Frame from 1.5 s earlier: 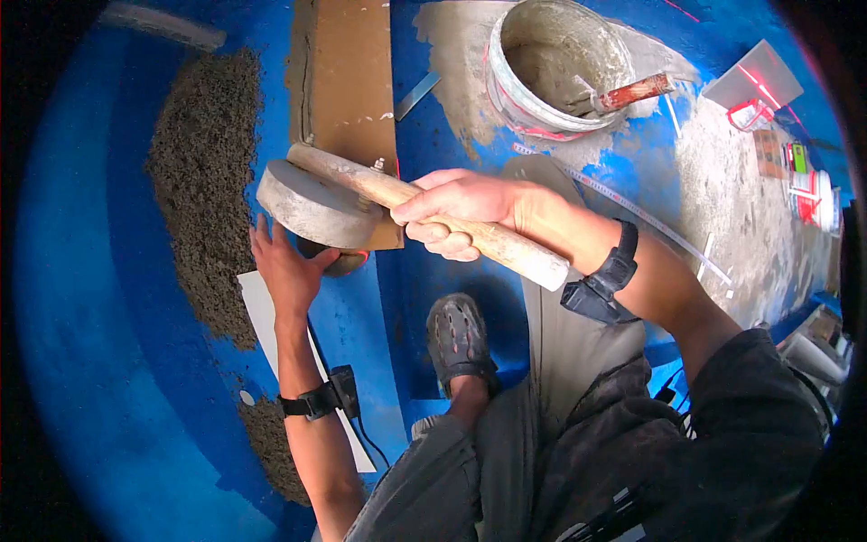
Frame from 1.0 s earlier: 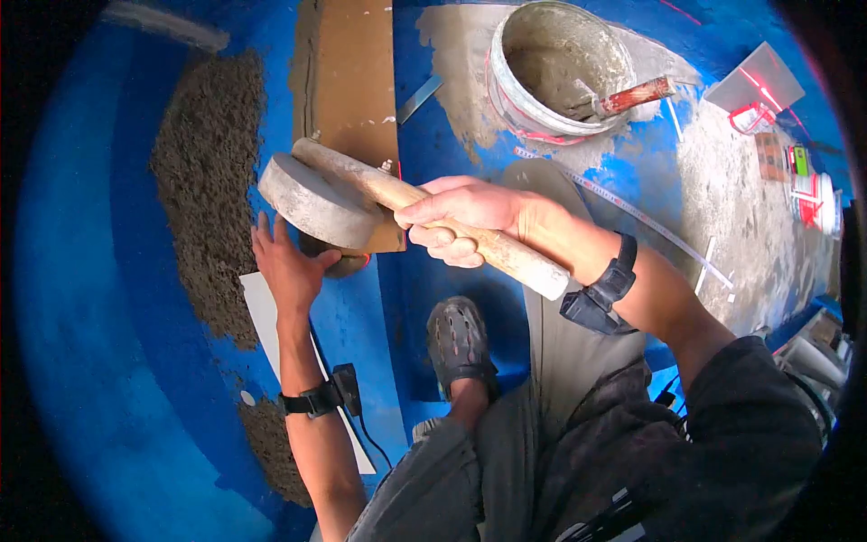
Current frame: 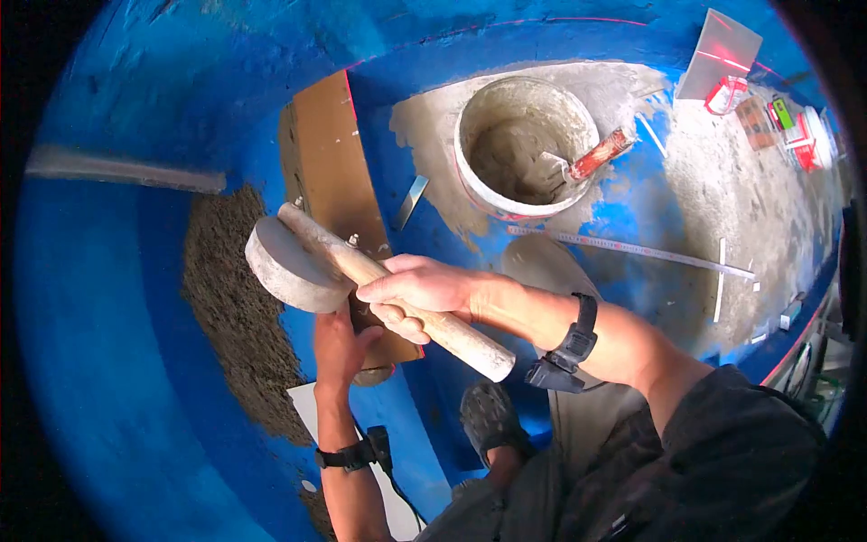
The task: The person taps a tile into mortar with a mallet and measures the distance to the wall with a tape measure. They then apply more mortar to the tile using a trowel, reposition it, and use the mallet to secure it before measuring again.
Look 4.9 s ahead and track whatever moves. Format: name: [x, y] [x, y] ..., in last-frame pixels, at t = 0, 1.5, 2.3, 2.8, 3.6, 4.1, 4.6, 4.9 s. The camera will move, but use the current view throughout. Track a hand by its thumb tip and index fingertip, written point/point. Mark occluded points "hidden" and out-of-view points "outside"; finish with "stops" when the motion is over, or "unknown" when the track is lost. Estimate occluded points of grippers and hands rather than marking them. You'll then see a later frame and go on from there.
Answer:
round-headed mallet with wooden handle: [339, 268] [328, 246] [339, 244] [345, 253] [352, 268] [357, 274] [359, 278] [357, 293]
left hand: [376, 334]/[352, 289] [379, 336]/[344, 285] [380, 329]/[352, 281] [374, 333]/[345, 279] [371, 334]/[348, 283] [372, 333]/[355, 288] [374, 335]/[356, 289] [366, 342]/[334, 308]
right hand: [362, 293]/[382, 309] [342, 272]/[356, 286] [349, 270]/[368, 286] [369, 274]/[386, 281] [381, 289]/[405, 297] [389, 293]/[411, 307] [393, 301]/[417, 313] [397, 316]/[419, 326]

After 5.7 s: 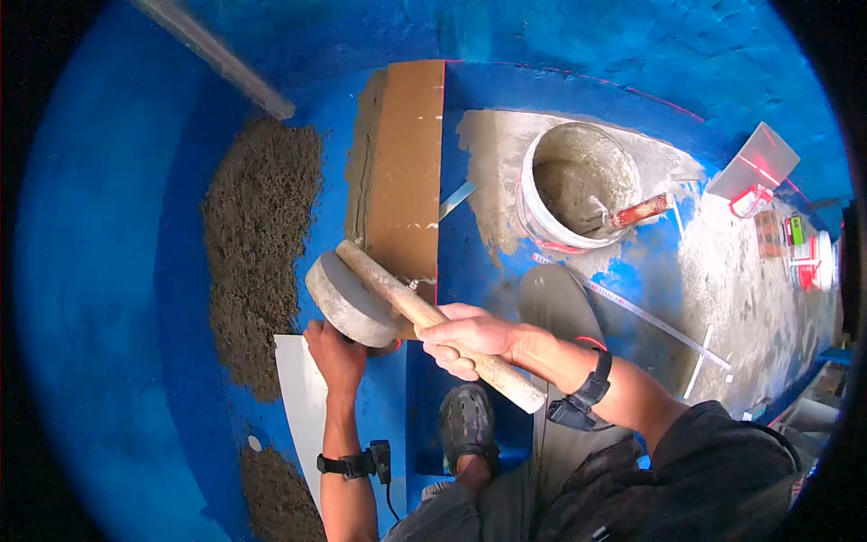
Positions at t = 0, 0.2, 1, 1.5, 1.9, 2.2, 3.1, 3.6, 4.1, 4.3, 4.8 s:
round-headed mallet with wooden handle: [393, 301] [394, 293] [381, 307] [391, 305] [405, 300] [439, 281] [677, 276] [670, 235] stops
left hand: [364, 334]/[346, 316] [391, 338]/[383, 315] [412, 359]/[400, 335] [411, 358]/[400, 337] [414, 359]/[403, 335] [412, 354]/[402, 334] [378, 211]/[391, 162] [390, 166]/[408, 95] [396, 146]/[422, 83] [397, 139]/[423, 76] [394, 146]/[410, 80]
right hand: [421, 334]/[440, 346] [425, 323]/[444, 337] [418, 331]/[433, 341] [423, 337]/[437, 345] [429, 332]/[444, 344] [463, 311]/[475, 323] [679, 312]/[679, 306] [671, 234]/[678, 228] stops

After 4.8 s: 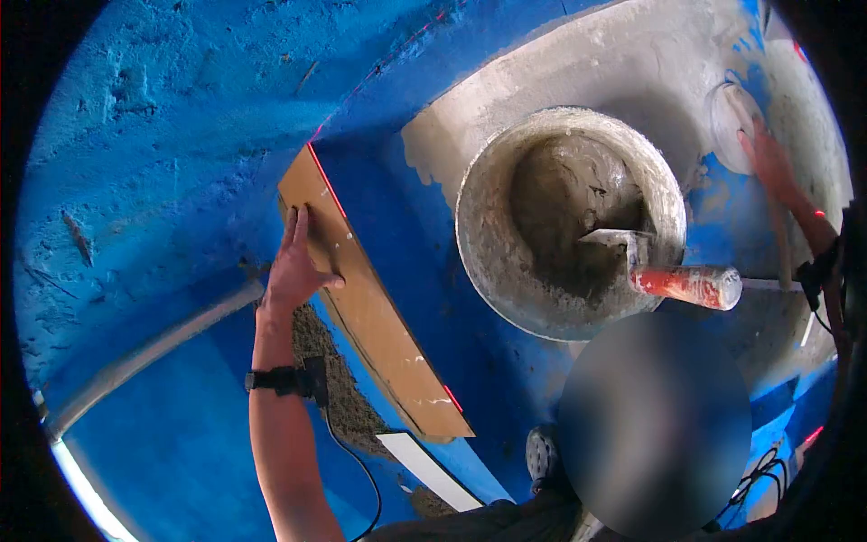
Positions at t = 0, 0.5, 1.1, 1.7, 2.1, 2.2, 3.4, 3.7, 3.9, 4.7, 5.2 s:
white measuring tape strip: [756, 285] [756, 285] [756, 285] [756, 285] [756, 285] [728, 285] [649, 378] [640, 388] [633, 394] [635, 383] [635, 383]
left hand: [340, 289]/[299, 204] [340, 294]/[301, 215] [334, 291]/[303, 220] [387, 402]/[362, 363] [388, 467]/[380, 460] [402, 475]/[392, 467] [455, 458]/[454, 465] stops
right hand: [743, 135]/[752, 115] [743, 130]/[754, 115] [748, 132]/[754, 110] [750, 127]/[752, 108] [699, 269]/[707, 247] [691, 295]/[702, 270] [585, 403]/[597, 387] [587, 418]/[592, 402] [570, 418]/[586, 403] [578, 406]/[594, 393] [581, 406]/[594, 392]

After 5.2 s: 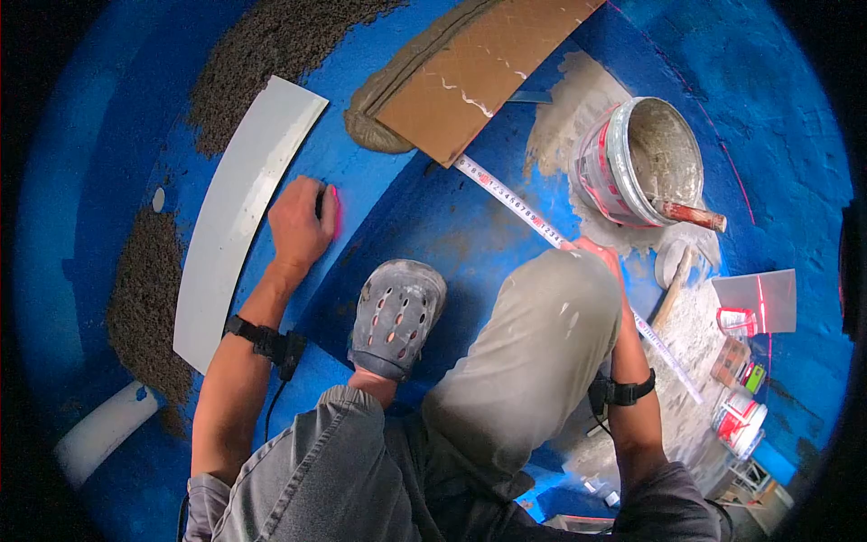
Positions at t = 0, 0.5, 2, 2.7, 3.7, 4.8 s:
white measuring tape strip: [596, 278] [609, 282] [648, 252] [591, 91] outside outside
left hand: [332, 191]/[321, 196] [430, 183]/[401, 178] [446, 169]/[412, 169] outside/[279, 10] [300, 238]/[293, 234] [301, 225]/[297, 224]
right hand: [565, 250]/[569, 254] [577, 264]/[580, 262] [623, 241]/[628, 254] [713, 259]/[710, 277] [614, 13]/[617, 22] [607, 12]/[609, 22]

